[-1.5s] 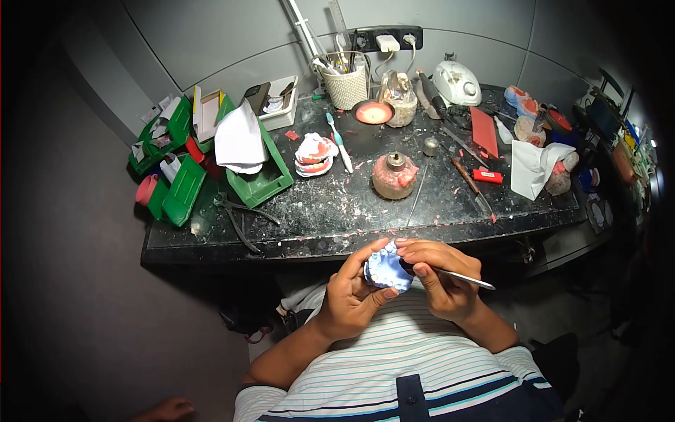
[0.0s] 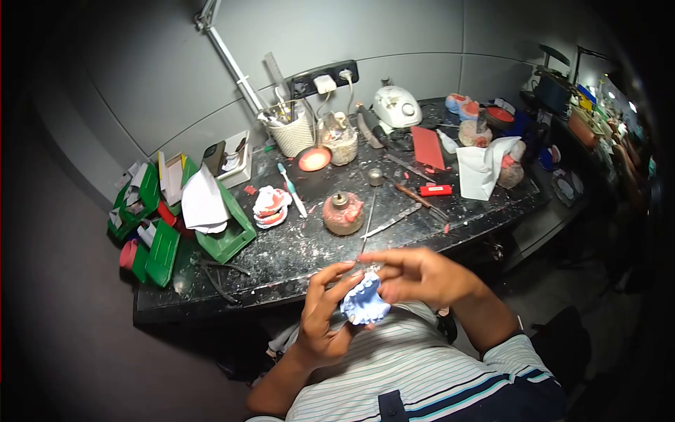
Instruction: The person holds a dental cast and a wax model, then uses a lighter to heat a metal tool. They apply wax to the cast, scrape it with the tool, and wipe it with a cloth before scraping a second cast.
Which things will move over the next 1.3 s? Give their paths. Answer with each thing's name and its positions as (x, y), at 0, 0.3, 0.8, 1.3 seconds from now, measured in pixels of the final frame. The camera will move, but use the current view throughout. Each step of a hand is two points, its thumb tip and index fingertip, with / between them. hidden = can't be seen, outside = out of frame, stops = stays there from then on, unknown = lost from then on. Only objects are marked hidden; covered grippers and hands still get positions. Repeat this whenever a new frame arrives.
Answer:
blue dental cast: (365, 300) (436, 243) (502, 199) (492, 194)
left hand: (377, 322)/(361, 276) (396, 320)/(376, 259) (366, 300)/(357, 266) (303, 250)/(293, 233)
right hand: (387, 279)/(362, 264) (439, 242)/(431, 234) (504, 198)/(510, 209) (499, 175)/(509, 179)

